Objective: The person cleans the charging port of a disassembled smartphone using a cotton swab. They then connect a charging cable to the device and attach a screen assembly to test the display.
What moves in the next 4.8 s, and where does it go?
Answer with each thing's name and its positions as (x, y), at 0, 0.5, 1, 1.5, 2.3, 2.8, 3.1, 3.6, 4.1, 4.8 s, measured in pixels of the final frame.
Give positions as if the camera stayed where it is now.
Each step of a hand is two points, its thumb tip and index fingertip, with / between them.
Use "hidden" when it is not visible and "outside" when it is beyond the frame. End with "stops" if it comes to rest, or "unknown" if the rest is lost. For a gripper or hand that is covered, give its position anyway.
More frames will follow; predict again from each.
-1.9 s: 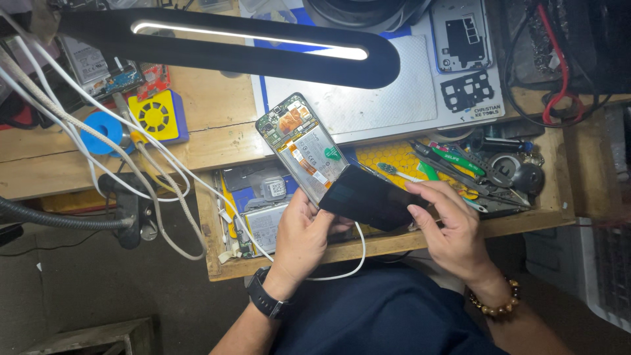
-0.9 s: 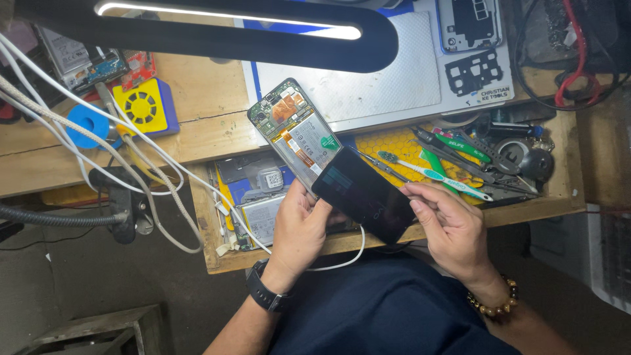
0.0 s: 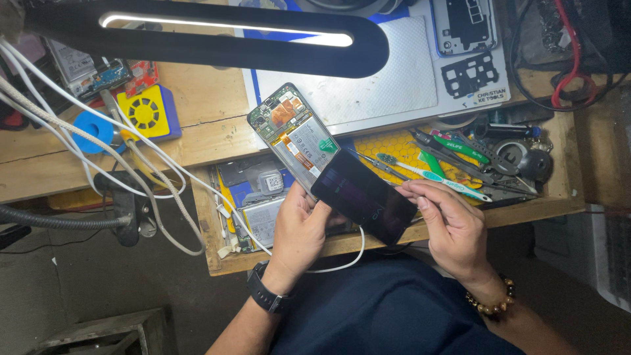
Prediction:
disassembled smartphone body: (295, 139) (296, 140) (300, 141) (304, 140) (298, 137) (303, 139) (310, 139) stops

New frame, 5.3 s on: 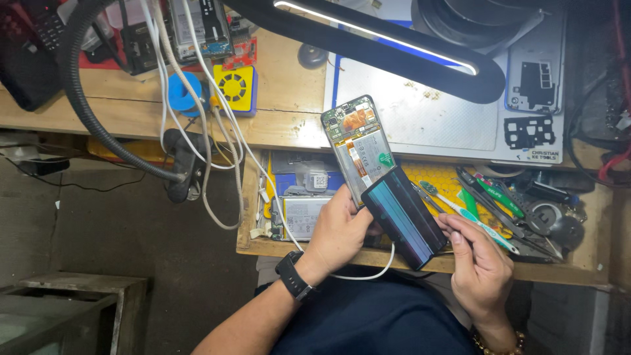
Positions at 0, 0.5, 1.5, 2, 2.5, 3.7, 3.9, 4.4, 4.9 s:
right hand: (456, 231)/(449, 218) (455, 231)/(448, 217) (455, 232)/(447, 218) (456, 232)/(448, 219) (445, 225)/(447, 203) (367, 143)/(367, 120) (397, 145)/(404, 120) (416, 250)/(446, 218) (405, 257)/(438, 207)

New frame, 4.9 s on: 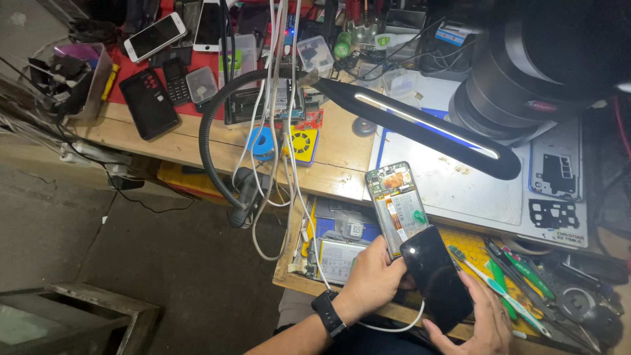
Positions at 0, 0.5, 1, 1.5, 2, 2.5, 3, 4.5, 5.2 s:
disassembled smartphone body: (398, 209) (397, 208) (392, 207) (390, 206) (397, 206) (388, 195) stops
black phone screen assembly: (437, 278) (434, 273) (441, 249) (442, 250) (447, 250) (442, 249) (449, 256) (449, 249) (444, 240)
white charging cable: (402, 329) (400, 326) (404, 328) (405, 325) (405, 327) (415, 342) (410, 323) stops
left hand: (408, 256)/(409, 246) (405, 257)/(407, 245) (408, 257)/(409, 251) (409, 257)/(409, 252) (411, 257)/(408, 257) (404, 244)/(403, 242) (410, 242)/(407, 244) stops
right hand: (428, 321)/(465, 273) (418, 301)/(452, 249) (436, 280)/(462, 224) (428, 289)/(439, 278) (418, 278)/(427, 284) (421, 301)/(437, 305) (405, 197)/(402, 186) (385, 189)/(380, 183) (440, 261)/(459, 214)

